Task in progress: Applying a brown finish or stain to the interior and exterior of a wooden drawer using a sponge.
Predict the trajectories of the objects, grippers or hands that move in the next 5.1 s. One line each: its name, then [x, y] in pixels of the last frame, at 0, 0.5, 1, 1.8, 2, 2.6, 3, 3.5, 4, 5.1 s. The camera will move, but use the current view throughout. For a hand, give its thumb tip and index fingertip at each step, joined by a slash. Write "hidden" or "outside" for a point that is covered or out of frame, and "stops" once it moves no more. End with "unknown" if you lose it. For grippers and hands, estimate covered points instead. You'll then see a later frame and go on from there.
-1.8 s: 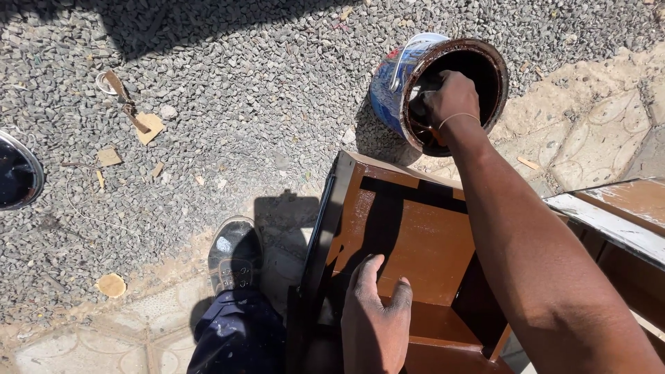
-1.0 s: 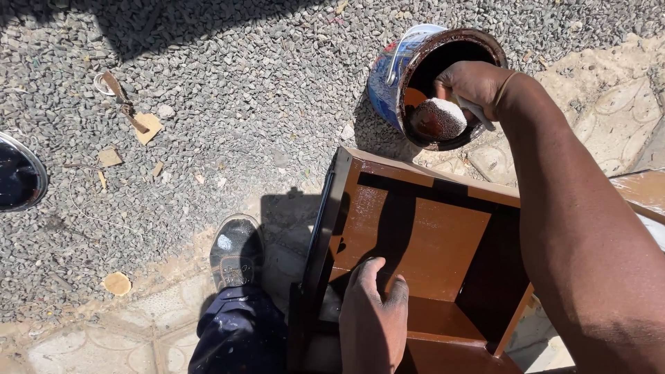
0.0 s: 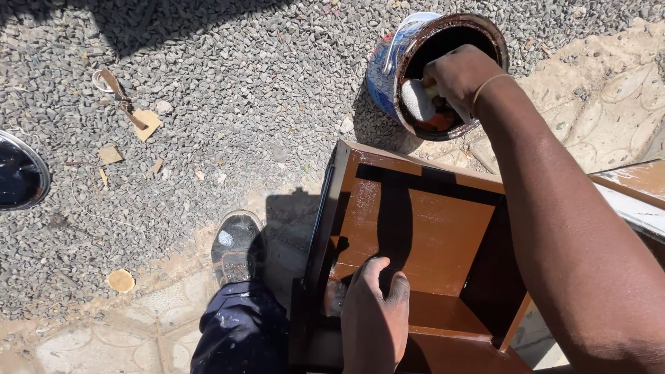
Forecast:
white cloth-wrapped sponge pad with yellow tape: [418, 100] [425, 91] [433, 95] [346, 305] [313, 325] [361, 129] [303, 322] [330, 139] hidden [323, 266]
left hand: [399, 272]/[385, 257] [395, 275]/[384, 262] [364, 276]/[369, 265] [214, 303]/[224, 284] [208, 308]/[218, 287] [209, 308]/[220, 287] [194, 312]/[205, 290] [194, 320]/[203, 299] [189, 319]/[197, 298] [227, 310]/[234, 287]
right hand: [444, 83]/[430, 88] [446, 77]/[436, 83] [455, 80]/[443, 85] [346, 318]/[347, 302] [325, 340]/[322, 329] [366, 140]/[361, 121] [312, 339]/[313, 330] [332, 146]/[340, 142] [294, 320]/[298, 320] [331, 281]/[334, 278]

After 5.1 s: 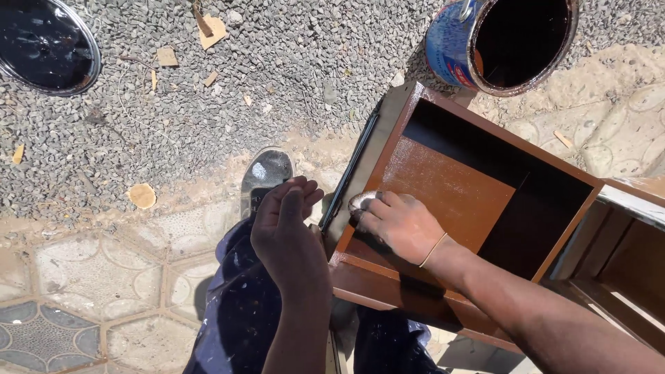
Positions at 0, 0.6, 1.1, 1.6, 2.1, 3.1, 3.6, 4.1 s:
white cloth-wrapped sponge pad with yellow tape: [363, 204] [382, 224] [388, 171] [458, 252] [439, 277] [466, 289] [459, 273] [464, 252]
left hand: [299, 195]/[304, 179] [341, 186]/[345, 177] [376, 169]/[385, 161] [362, 165]/[370, 157] [350, 198]/[364, 196] [382, 224]/[383, 213] [411, 238]/[418, 227] [459, 210]/[433, 186]
right hand: [369, 219]/[371, 217] [393, 219]/[386, 223] [402, 167]/[392, 172] [483, 252]/[457, 249] [457, 290]/[442, 275] [485, 298]/[468, 288] [474, 289]/[459, 275] [488, 259]/[464, 244]

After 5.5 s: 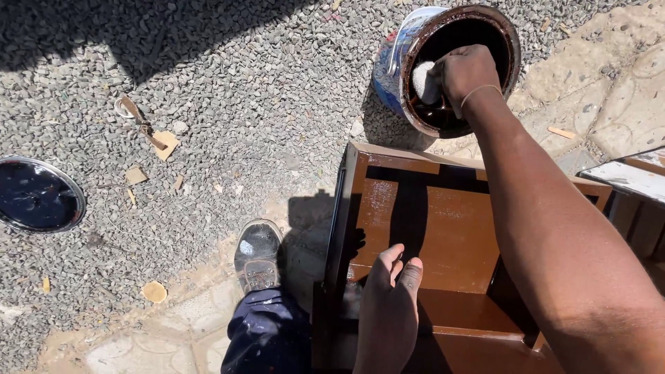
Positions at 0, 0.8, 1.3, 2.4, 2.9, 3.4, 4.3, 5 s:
white cloth-wrapped sponge pad with yellow tape: [426, 82] [440, 101] [450, 217] [328, 269] [304, 301] [307, 302] [355, 188] [327, 266]
left hand: [412, 261]/[402, 246] [392, 258]/[398, 247] [312, 247]/[322, 236] [335, 275]/[340, 265] [346, 270]/[349, 261] [348, 266]/[350, 256] [345, 255]/[347, 245] [348, 252]/[353, 242]
right hand: [450, 74]/[434, 74] [455, 71]/[447, 82] [462, 200]/[442, 202] [342, 263]/[331, 261] [325, 281]/[330, 287] [330, 280]/[336, 285] [368, 189]/[357, 185] [341, 267]/[344, 270]

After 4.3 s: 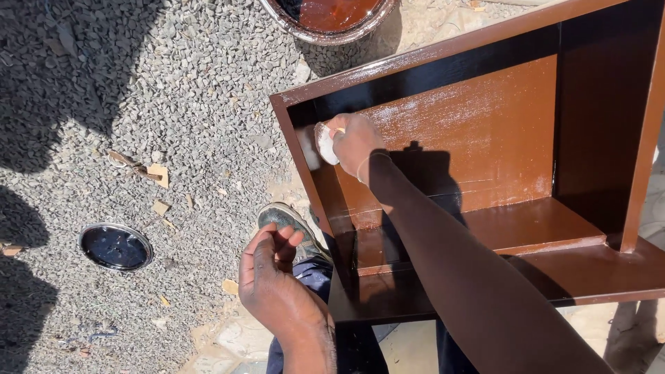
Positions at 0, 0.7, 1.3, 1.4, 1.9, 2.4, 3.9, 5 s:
white cloth-wrapped sponge pad with yellow tape: [326, 143] [349, 227] [344, 180] [355, 225] [313, 119] [314, 141] [297, 115] [566, 12]
left hand: [267, 237]/[272, 224] [264, 234]/[271, 221] [265, 240]/[273, 225] [264, 241]/[272, 226] [256, 241]/[262, 228] [262, 246]/[267, 233] [262, 248]/[270, 233] [346, 237]/[367, 229]
right hand: [341, 138]/[328, 139] [364, 223]/[367, 225] [358, 178]/[350, 179] [369, 217]/[368, 216] [333, 112]/[325, 116] [340, 113]/[333, 114] [305, 121]/[311, 113] [575, 19]/[578, 2]

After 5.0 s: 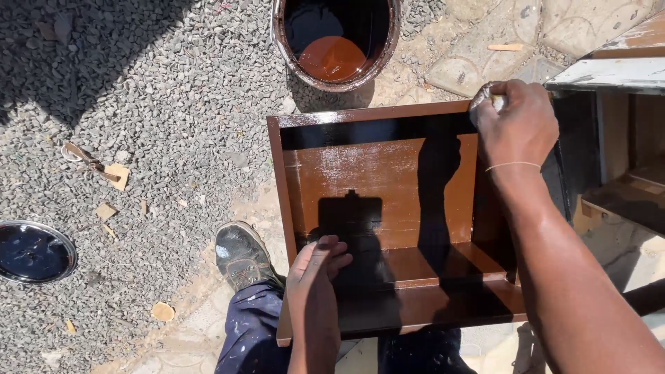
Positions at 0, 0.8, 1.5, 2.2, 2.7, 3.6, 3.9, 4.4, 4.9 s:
white cloth-wrapped sponge pad with yellow tape: [485, 100] [306, 192] [331, 17] [327, 37] [335, 55] [363, 229] [367, 251] [367, 246] [321, 253]
left hand: [318, 243]/[334, 240] [237, 277]/[247, 269] [351, 220]/[345, 195] [312, 216]/[325, 203] [301, 216]/[318, 204] [225, 266]/[237, 255] [261, 275]/[282, 277] [247, 295]/[270, 299] [268, 304]/[293, 322]
right hand: [490, 105]/[492, 95] [318, 188]/[319, 176] [330, 30]/outside [341, 27]/[330, 16] [344, 29]/[333, 34] [365, 216]/[357, 218] [367, 243]/[360, 249] [378, 245]/[368, 251] [325, 248]/[321, 252]

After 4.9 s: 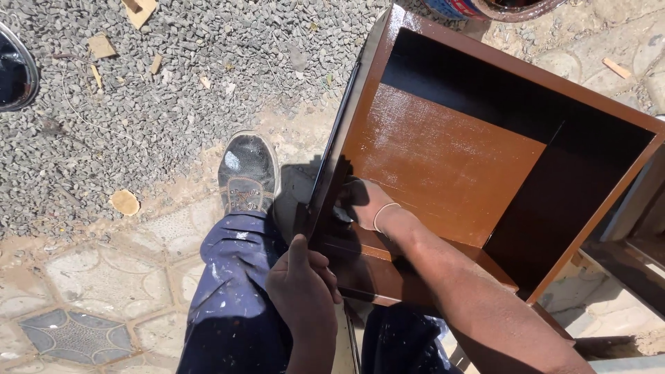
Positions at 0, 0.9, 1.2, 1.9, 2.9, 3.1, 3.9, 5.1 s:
white cloth-wrapped sponge pad with yellow tape: [344, 209] [422, 238] [372, 216] [419, 235] [495, 267] [458, 266] [476, 267] [486, 279]
left hand: [299, 239]/[326, 268] [306, 266]/[326, 288] [305, 267]/[328, 292] [302, 265]/[326, 290] [346, 256]/[361, 279] [337, 250]/[354, 272] [354, 240]/[372, 268] [396, 256]/[406, 254]
right hand: [350, 205]/[344, 207] [427, 230]/[420, 233] [380, 214]/[386, 223] [423, 236]/[426, 239] [493, 253]/[495, 259] [473, 257]/[463, 258] [481, 252]/[481, 259] [501, 283]/[489, 287]

